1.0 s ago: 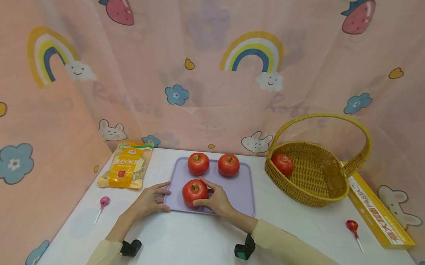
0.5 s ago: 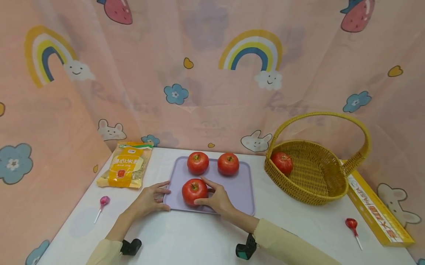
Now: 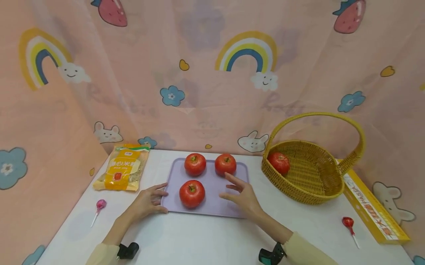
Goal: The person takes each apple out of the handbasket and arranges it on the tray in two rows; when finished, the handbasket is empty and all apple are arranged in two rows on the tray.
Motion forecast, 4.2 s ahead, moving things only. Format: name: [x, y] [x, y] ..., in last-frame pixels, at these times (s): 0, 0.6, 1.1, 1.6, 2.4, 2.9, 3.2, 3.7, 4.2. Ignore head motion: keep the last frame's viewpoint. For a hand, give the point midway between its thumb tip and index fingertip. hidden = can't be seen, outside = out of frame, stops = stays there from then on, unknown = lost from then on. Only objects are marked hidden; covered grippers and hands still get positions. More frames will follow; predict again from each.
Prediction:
red apple: [278, 163] [278, 163] [284, 163] [303, 155] [297, 158] [293, 158] [293, 158] [293, 158] [296, 156]
right hand: [229, 182] [283, 151] [293, 158] [317, 152] [310, 152] [301, 159] [300, 161] [303, 156] [307, 154]

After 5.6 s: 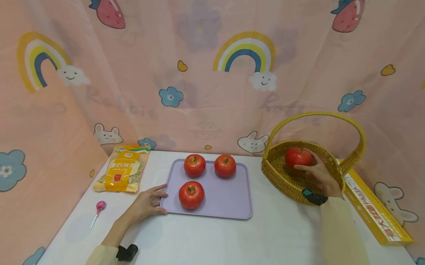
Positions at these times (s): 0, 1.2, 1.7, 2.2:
red apple: [299, 158] [289, 168] [260, 185] hidden
right hand: [304, 156] [295, 167] [268, 184] unknown

